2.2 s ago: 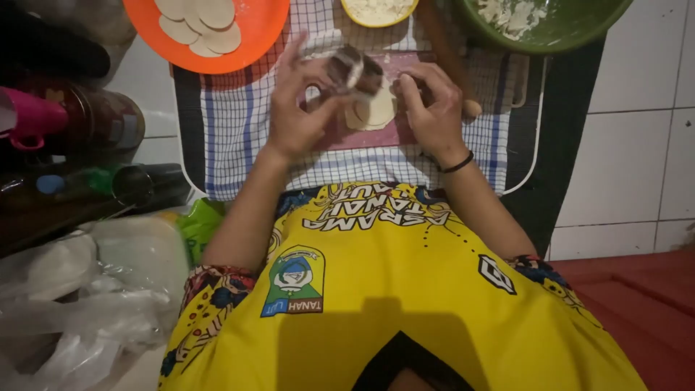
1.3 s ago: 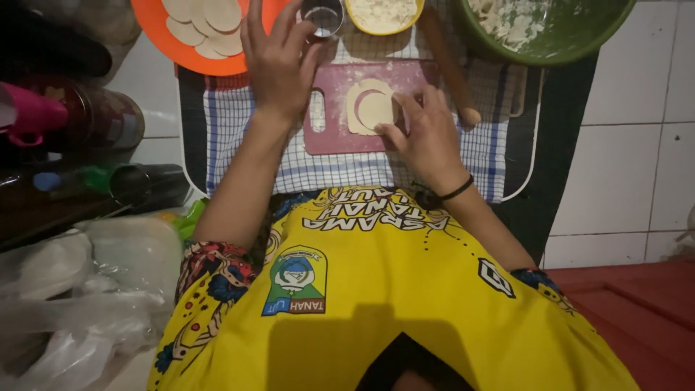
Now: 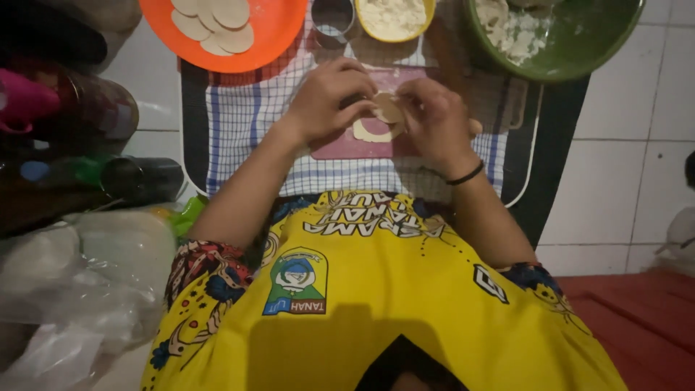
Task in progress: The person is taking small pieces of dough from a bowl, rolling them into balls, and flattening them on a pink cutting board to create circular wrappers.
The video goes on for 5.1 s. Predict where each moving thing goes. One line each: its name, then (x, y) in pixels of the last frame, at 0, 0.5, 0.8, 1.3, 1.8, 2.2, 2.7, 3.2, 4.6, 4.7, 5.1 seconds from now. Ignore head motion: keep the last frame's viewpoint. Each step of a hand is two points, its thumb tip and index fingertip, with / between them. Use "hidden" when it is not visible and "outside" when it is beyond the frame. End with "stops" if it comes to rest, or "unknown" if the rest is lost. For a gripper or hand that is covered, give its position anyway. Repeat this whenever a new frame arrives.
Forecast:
round dough wrapper: (388, 108) (339, 60) (240, 23) outside outside stops
small piece of dough: (369, 133) (382, 156) (382, 156) (382, 156) (349, 145) (324, 166) (320, 160) (332, 131) (332, 133) stops
left hand: (376, 110)/(371, 99) (366, 124)/(370, 117) (346, 179)/(350, 174) (329, 168)/(336, 160) (315, 161)/(316, 156) (280, 151)/(280, 145) (266, 125)/(267, 119) (186, 80)/(197, 103) (157, 18)/(153, 9) (156, 19)/(151, 11) (158, 21)/(148, 14)
right hand: (401, 104)/(401, 95) (366, 54)/(367, 42) (279, 15)/(272, 7) outside (362, 156)/(361, 109) (337, 169)/(331, 154) (326, 196)/(311, 139) (345, 143)/(338, 135) (338, 148)/(333, 141) (339, 149)/(332, 139) (341, 151)/(338, 139)

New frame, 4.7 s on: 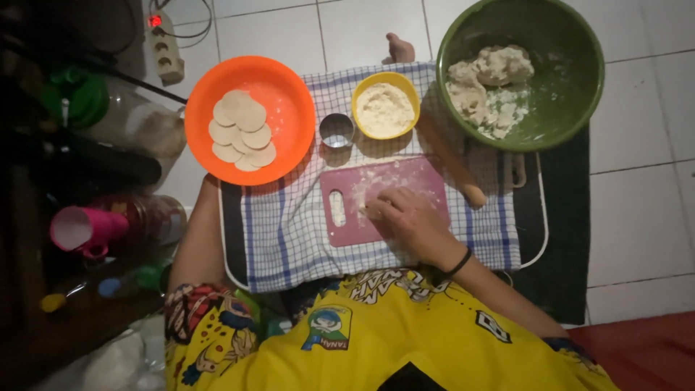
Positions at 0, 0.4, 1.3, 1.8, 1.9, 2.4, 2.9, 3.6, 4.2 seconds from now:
small piece of dough: (371, 211) (372, 212) (425, 181) (420, 174) (419, 175) (416, 178) (435, 165) (428, 180) hidden
left hand: (227, 145)/(222, 139) (227, 145)/(220, 142) (419, 182)/(419, 177) (426, 184)/(435, 175) (424, 183)/(428, 173) (421, 172)/(421, 173) (418, 181)/(427, 177) (411, 166)/(422, 156) (414, 168)/(425, 157)
right hand: (380, 221)/(373, 213) (382, 221)/(377, 212) (415, 201)/(412, 176) (418, 173)/(412, 164) (417, 176)/(407, 161) (413, 181)/(407, 158) (432, 164)/(416, 157) (409, 184)/(416, 186) (423, 173)/(413, 190)

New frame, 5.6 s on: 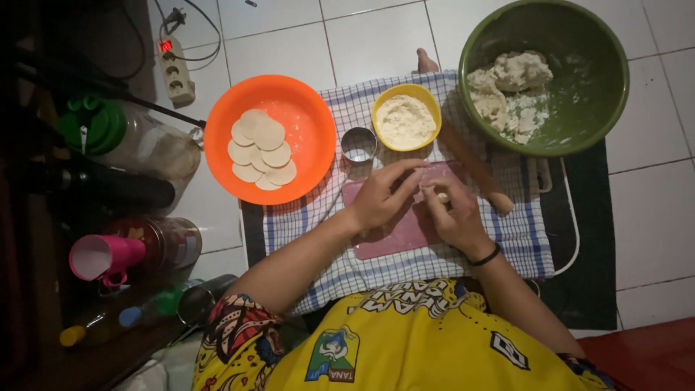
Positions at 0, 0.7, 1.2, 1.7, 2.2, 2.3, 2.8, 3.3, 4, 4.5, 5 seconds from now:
small piece of dough: (441, 198) (427, 197) (425, 197) (423, 196) (423, 196) (423, 196) (424, 196) (423, 200) (418, 208) (414, 214) hidden
left hand: (419, 176)/(430, 163) (418, 175)/(432, 163) (419, 176)/(431, 164) (418, 173)/(430, 164) (416, 173)/(426, 166) (418, 173)/(428, 165) (417, 175)/(428, 167) (412, 173)/(426, 165) (405, 177)/(418, 168) (403, 178)/(416, 171) (397, 232)/(407, 223)
right hand: (424, 190)/(423, 186) (413, 199)/(418, 176) (435, 192)/(431, 211) (415, 199)/(415, 182) (435, 195)/(422, 201) (429, 193)/(414, 189) (416, 196)/(414, 187) (425, 198)/(416, 200) (414, 201)/(406, 198) (408, 212)/(406, 205) (474, 229)/(484, 216)

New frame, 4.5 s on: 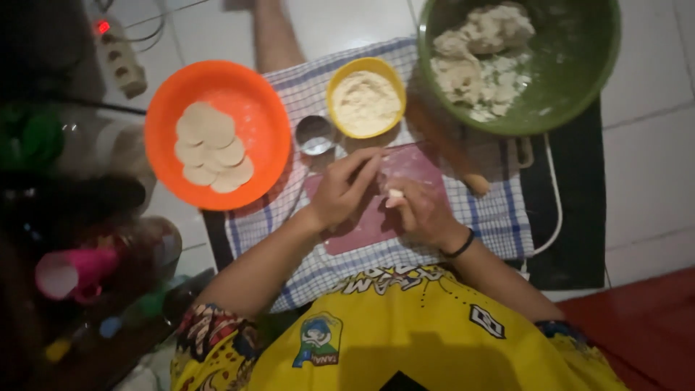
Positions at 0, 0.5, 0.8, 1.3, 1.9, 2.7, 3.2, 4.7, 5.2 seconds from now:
small piece of dough: (395, 198) hidden hidden hidden hidden hidden hidden hidden (469, 132)
left hand: (376, 165)/(389, 155) (376, 219)/(386, 209) (363, 228)/(371, 218) (414, 152)/(419, 140) (412, 143)/(412, 127) (420, 173)/(409, 130) (419, 174)/(409, 135) stops
right hand: (388, 197)/(386, 189) (455, 208)/(463, 195) (490, 150)/(496, 148) (430, 147)/(430, 144) (468, 128)/(459, 125) (444, 143)/(439, 137) (447, 148)/(444, 141) (469, 147)/(458, 136) (473, 139)/(464, 126)

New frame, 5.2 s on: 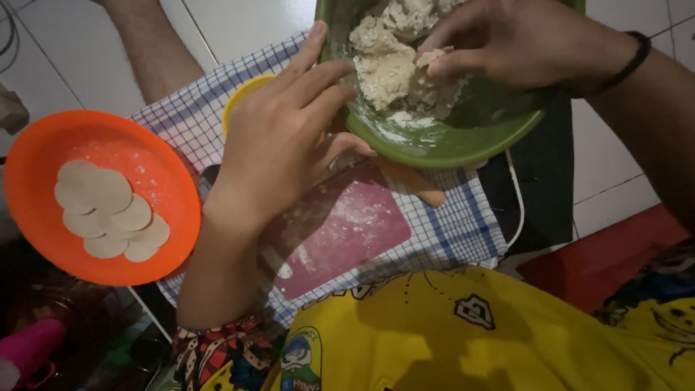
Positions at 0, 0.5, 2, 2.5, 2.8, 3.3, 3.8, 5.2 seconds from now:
small piece of dough: (434, 62) (428, 55) hidden hidden (312, 189) (335, 186) (329, 202) (320, 185)
left hand: (371, 140)/(348, 93) (360, 134)/(349, 79) (298, 140)/(321, 148) (291, 141)/(317, 145) (277, 157)/(315, 141) (278, 156)/(327, 149) (279, 159)/(326, 154) (284, 152)/(327, 147)
right hand: (440, 71)/(426, 53) (428, 102)/(415, 58) (343, 186)/(330, 188) (311, 177)/(349, 209) (323, 205)/(294, 182) (331, 216)/(311, 204) (322, 216)/(310, 212) (310, 176)/(326, 206)

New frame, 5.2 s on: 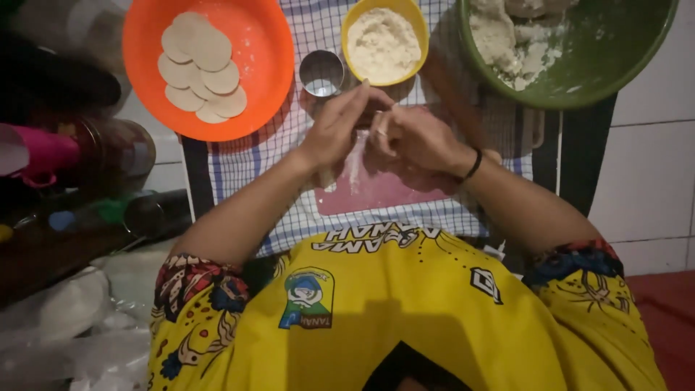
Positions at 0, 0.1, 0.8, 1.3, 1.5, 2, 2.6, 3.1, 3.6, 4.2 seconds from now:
small piece of dough: (382, 128) (382, 128) (380, 129) (378, 130) (378, 130) hidden hidden (391, 122) (377, 135) (360, 145)
left hand: (366, 89)/(396, 102) (365, 85)/(394, 99) (367, 88)/(395, 104) (365, 87)/(395, 101) (363, 92)/(394, 100) (351, 87)/(386, 98) (341, 84)/(385, 104) (341, 81)/(383, 98) (346, 73)/(390, 94) (344, 73)/(382, 95)
right hand: (377, 117)/(380, 149) (386, 133)/(405, 161) (377, 134)/(364, 140) (394, 115)/(407, 162) (380, 136)/(369, 139) (363, 166)/(349, 158) (370, 159)/(345, 132) (376, 139)/(376, 118) (378, 131)/(360, 142) (358, 159)/(341, 138)

